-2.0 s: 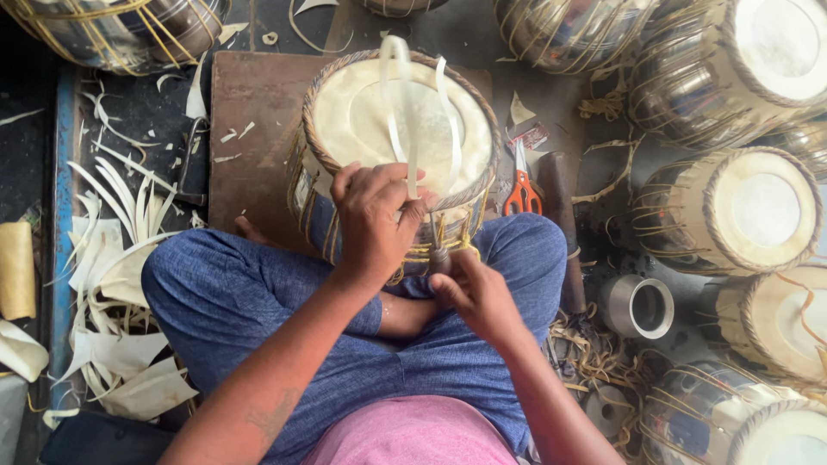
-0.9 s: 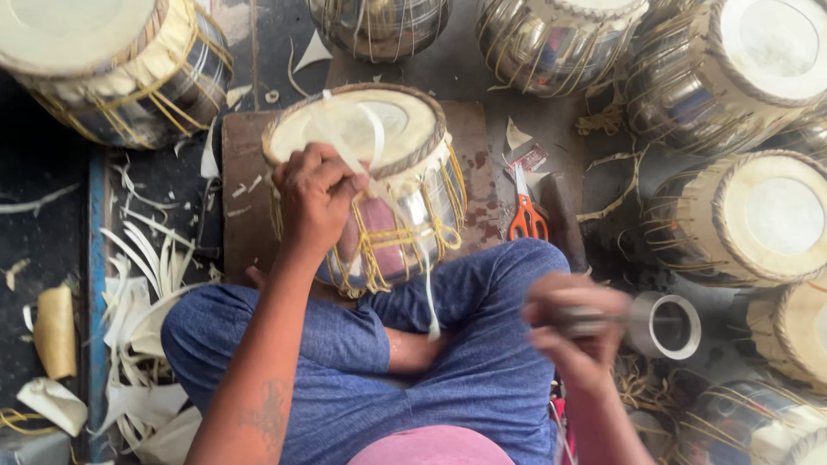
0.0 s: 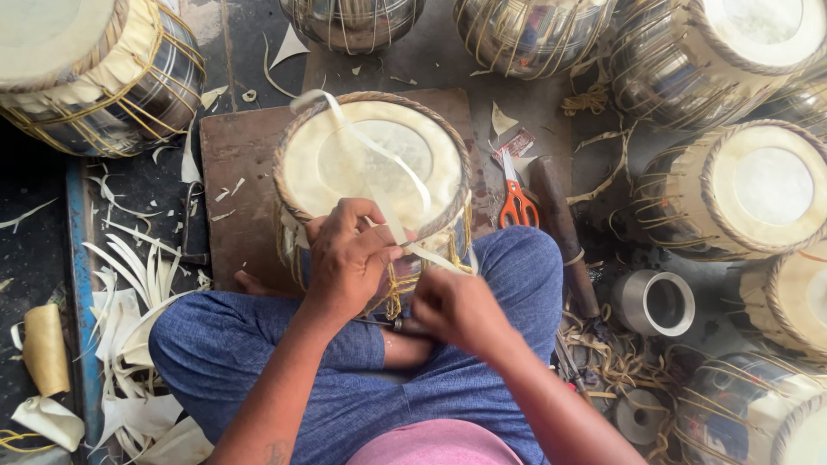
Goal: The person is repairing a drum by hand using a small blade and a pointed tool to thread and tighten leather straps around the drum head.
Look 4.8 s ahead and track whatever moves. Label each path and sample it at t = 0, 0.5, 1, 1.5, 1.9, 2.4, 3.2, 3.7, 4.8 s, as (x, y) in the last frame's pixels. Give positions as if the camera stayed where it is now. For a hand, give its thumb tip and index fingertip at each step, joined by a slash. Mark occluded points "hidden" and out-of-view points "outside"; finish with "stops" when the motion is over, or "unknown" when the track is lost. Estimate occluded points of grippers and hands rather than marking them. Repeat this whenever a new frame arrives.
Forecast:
metal tabla drum with yellow cords: (373, 191) (373, 195) (376, 193) (384, 194) (384, 195) (377, 177) (375, 166) (370, 158) (339, 154)
wooden-handled awl: (411, 325) (411, 325) hidden hidden hidden (450, 339) (447, 223) (457, 223) (423, 149)
long white lacing strap: (394, 220) (417, 217) (420, 218) (423, 253) (425, 233) (418, 237) (414, 217) stops
left hand: (400, 252)/(409, 235) (401, 254)/(401, 247) (403, 255)/(399, 226) (402, 257)/(409, 254) (426, 245)/(419, 221) (400, 173)/(379, 146) (418, 175)/(388, 146) (431, 184)/(392, 144) (409, 120)/(365, 105)
right hand: (417, 306)/(424, 299) (420, 315)/(428, 311) (405, 281)/(423, 277) (434, 324)/(448, 330) (437, 334)/(430, 326) (457, 392)/(451, 327) (458, 258)/(458, 211) (465, 266)/(464, 215) (439, 186)/(436, 145)

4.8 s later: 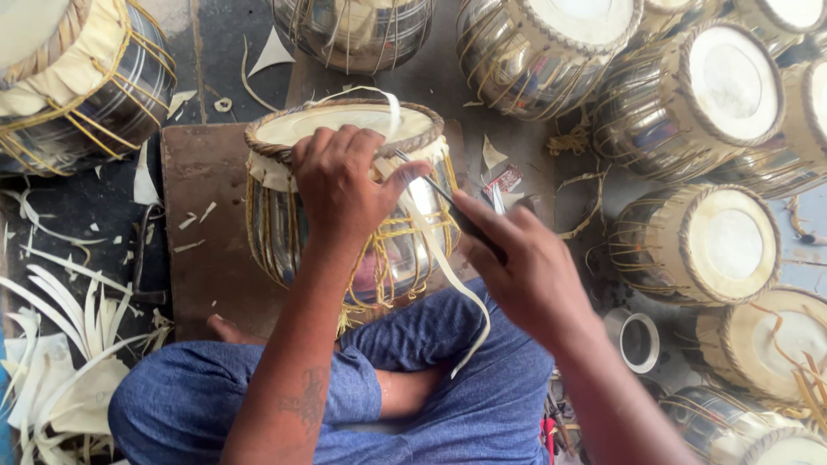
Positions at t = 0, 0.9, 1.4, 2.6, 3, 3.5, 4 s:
metal tabla drum with yellow cords: (351, 200) (333, 186) (333, 187) (402, 254) (409, 262) (407, 262) (406, 250)
wooden-handled awl: (459, 211) (443, 169) (416, 193) (446, 376) (465, 394) stops
long white lacing strap: (420, 226) (420, 226) (420, 226) (420, 226) (421, 297) outside (647, 427)
left hand: (432, 168)/(380, 146) (428, 144)/(366, 128) (416, 145)/(359, 122) (446, 334)/(459, 325) (448, 338)/(445, 320) (437, 330)/(436, 320) (439, 319)/(435, 310)
right hand: (468, 244)/(463, 197) (469, 198)/(454, 156) (435, 209)/(432, 173) (461, 359)/(457, 329) (453, 341)/(440, 342) (472, 368)/(457, 377) (716, 369)/(691, 363)

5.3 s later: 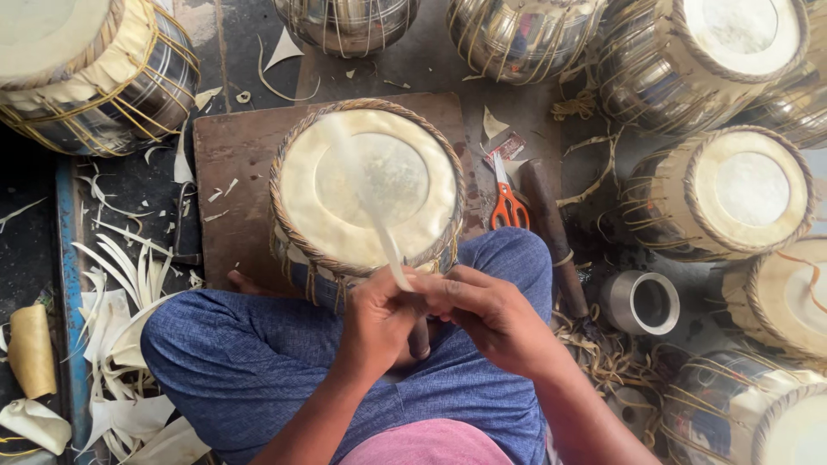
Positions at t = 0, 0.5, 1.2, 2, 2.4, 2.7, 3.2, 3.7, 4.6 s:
metal tabla drum with yellow cords: (367, 201) (361, 198) (358, 196) (349, 161) (345, 185) (362, 190) (367, 195) (373, 197) (371, 176)
wooden-handled awl: (419, 331) (419, 331) (419, 331) (413, 278) (404, 317) (399, 336) stops
long white lacing strap: (385, 239) (367, 178) (375, 185) (360, 126) (383, 231) (415, 267) (413, 267) (448, 288) (442, 282)
left hand: (434, 295)/(436, 283) (394, 253)/(391, 242) (402, 256)/(393, 252) (338, 106)/(344, 109) (362, 215)/(357, 198) (411, 261)/(412, 243) (407, 266)/(407, 256) (399, 274)/(383, 243) (411, 277)/(415, 241)
right hand: (449, 317)/(412, 275) (441, 282)/(435, 241) (411, 255)/(416, 250) (410, 281)/(415, 249) (418, 347)/(401, 334) (405, 333)/(404, 332) (415, 296)/(426, 295) (457, 292)/(462, 274) (431, 276)/(437, 272)

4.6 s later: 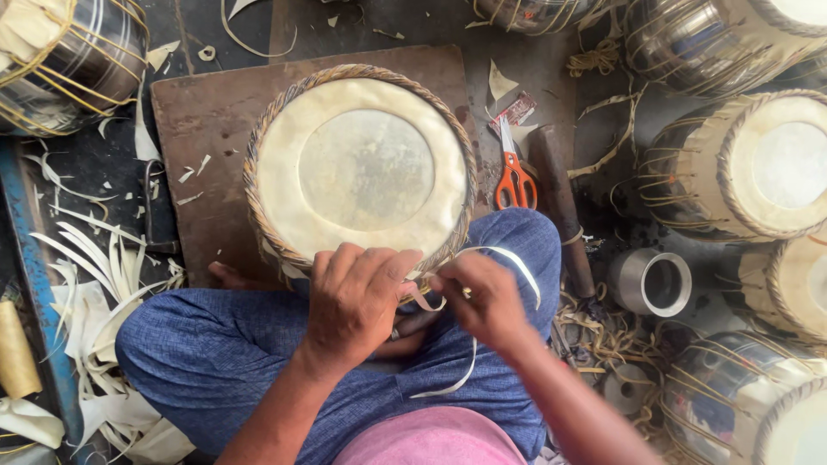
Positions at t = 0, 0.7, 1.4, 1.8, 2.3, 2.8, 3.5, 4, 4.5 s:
metal tabla drum with yellow cords: (360, 181) (368, 186) (357, 188) (367, 194) (351, 186) (342, 170) (335, 164) (340, 165) (344, 166)
wooden-handled awl: (407, 327) (404, 339) (702, 308) (694, 301) (651, 251) (442, 170) (339, 165) (327, 159) hidden
left hand: (411, 289)/(415, 253) (401, 294)/(403, 257) (344, 276)/(341, 261) (353, 261)/(353, 255) (348, 254)/(346, 233) (350, 257)/(348, 239) (334, 248)/(329, 229) stops
right hand: (434, 282)/(440, 276) (419, 335)/(411, 324) (704, 338)/(721, 310) (678, 301)/(708, 288) (708, 192)/(725, 158) (488, 157)/(489, 119) (375, 132)/(377, 125) (358, 123)/(361, 141) (345, 139)/(349, 159)

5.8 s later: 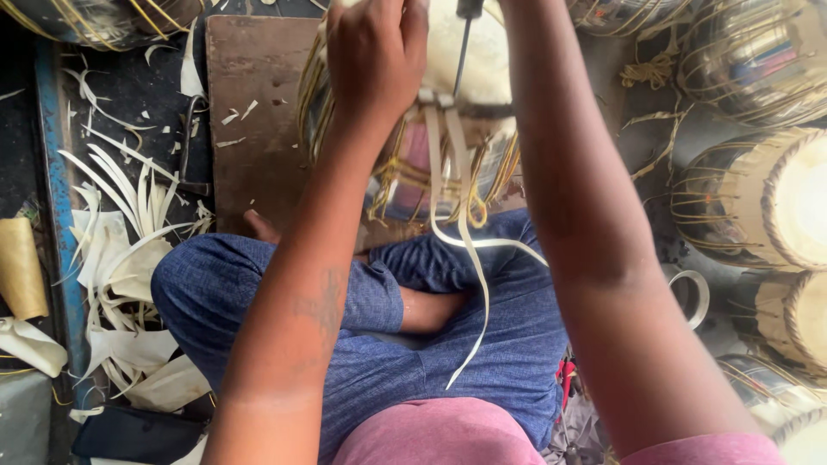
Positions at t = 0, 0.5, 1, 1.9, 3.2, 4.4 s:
metal tabla drum with yellow cords: (411, 110) (417, 105) (423, 101) (430, 134) (445, 133) (446, 127)
wooden-handled awl: hidden (464, 31) (464, 31) (700, 154) (643, 250) (495, 173)
long white lacing strap: (459, 226) (459, 226) (457, 217) (467, 254) stops

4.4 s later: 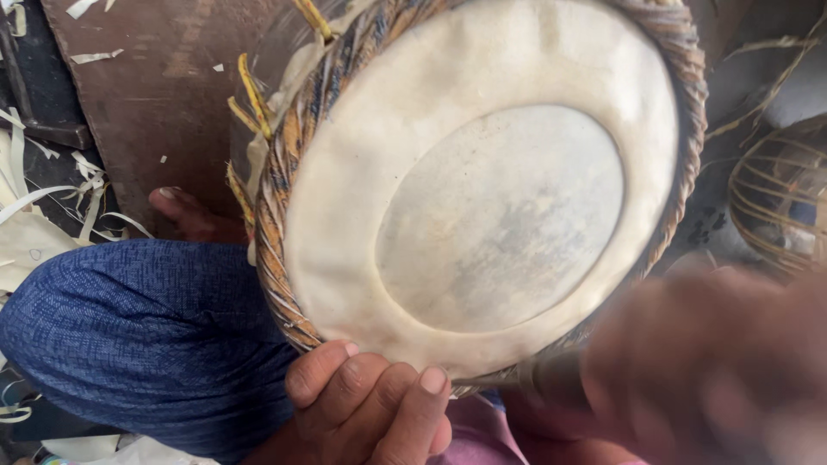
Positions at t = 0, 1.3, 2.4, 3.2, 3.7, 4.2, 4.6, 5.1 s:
metal tabla drum with yellow cords: (468, 187) outside hidden (491, 236) outside stops
wooden-handled awl: (562, 372) outside hidden hidden hidden hidden hidden hidden
long white lacing strap: (484, 427) (484, 427) (484, 427) (444, 415) (397, 433) (371, 442) outside outside
left hand: (439, 417)/(433, 377) (419, 369)/(409, 344) unknown
right hand: (710, 357)/(704, 390) (468, 451)/(383, 418) (639, 329)/(634, 287) (443, 425)/(448, 413) (394, 453)/(382, 439) (530, 403)/(528, 388) (497, 460)/(499, 447) (462, 456)/(464, 436)

